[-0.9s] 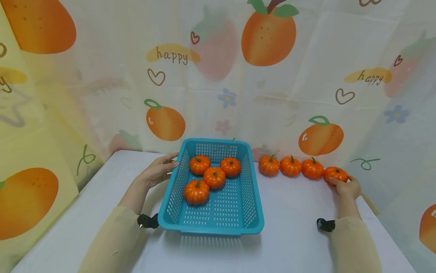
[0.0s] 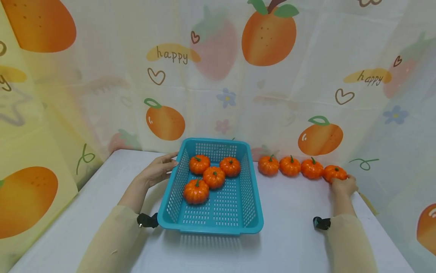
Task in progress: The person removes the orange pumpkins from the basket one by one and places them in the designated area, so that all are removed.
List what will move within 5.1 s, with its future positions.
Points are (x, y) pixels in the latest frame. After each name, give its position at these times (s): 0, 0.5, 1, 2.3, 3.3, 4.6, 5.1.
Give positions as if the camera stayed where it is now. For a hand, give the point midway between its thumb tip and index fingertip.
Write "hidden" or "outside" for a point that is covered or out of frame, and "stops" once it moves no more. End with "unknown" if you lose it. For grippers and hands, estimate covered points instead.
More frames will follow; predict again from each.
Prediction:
right hand: (338, 177) (338, 175) (335, 165) (271, 141) (215, 170) (195, 180) (192, 191)

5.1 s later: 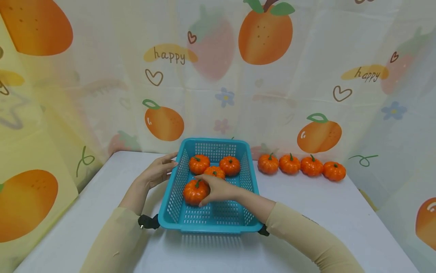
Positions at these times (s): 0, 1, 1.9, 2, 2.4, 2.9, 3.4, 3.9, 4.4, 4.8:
small orange pumpkin: (196, 193) (199, 206) (206, 189) (209, 185) (227, 164) (249, 154) (267, 159) (272, 171) (272, 181) (271, 184)
right hand: (192, 191) (198, 208) (204, 190) (206, 186) (225, 163) (248, 153) (266, 158) (271, 171) (270, 180) (270, 182)

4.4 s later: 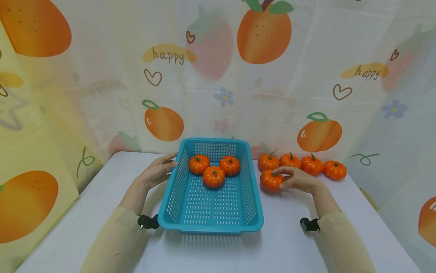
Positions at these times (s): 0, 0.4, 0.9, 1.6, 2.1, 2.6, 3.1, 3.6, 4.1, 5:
small orange pumpkin: (214, 177) (214, 177) (214, 177) (214, 177) (214, 177) (214, 177) (214, 177) (214, 177) (214, 178) (215, 186)
right hand: (270, 179) (270, 181) (272, 179) (275, 162) (255, 146) (223, 139) (211, 145) (209, 157) (206, 170) (208, 186)

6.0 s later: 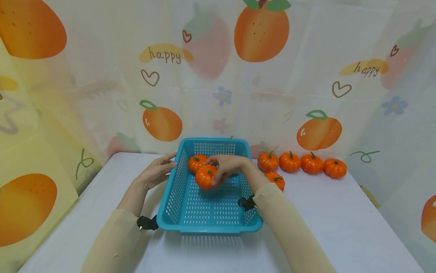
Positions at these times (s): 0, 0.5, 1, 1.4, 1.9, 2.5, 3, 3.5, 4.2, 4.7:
small orange pumpkin: (208, 177) (209, 165) (227, 153) (247, 146) (271, 147) (291, 163) (298, 177) (296, 181) stops
right hand: (203, 174) (204, 163) (223, 150) (243, 144) (268, 145) (288, 160) (294, 171) (291, 176) stops

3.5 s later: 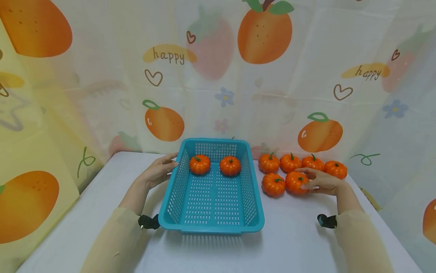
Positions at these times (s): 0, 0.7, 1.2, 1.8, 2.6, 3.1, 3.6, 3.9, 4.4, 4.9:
right hand: (292, 178) (292, 179) (294, 177) (298, 168) (270, 138) (234, 128) (222, 138) (222, 141) (218, 152) (218, 163)

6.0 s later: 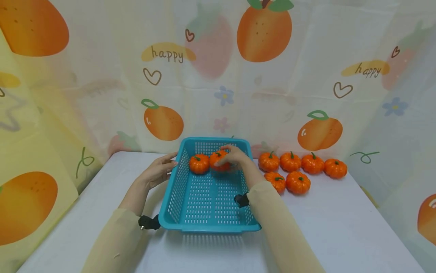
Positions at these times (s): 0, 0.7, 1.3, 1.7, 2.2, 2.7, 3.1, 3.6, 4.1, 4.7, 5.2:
small orange pumpkin: (221, 161) (219, 138) (230, 123) (247, 121) (274, 137) (298, 154) (317, 162) (328, 168) (330, 177) (325, 184) (322, 183)
right hand: (214, 156) (218, 135) (229, 119) (246, 117) (273, 132) (297, 148) (315, 158) (326, 164) (327, 173) (323, 180) (322, 179)

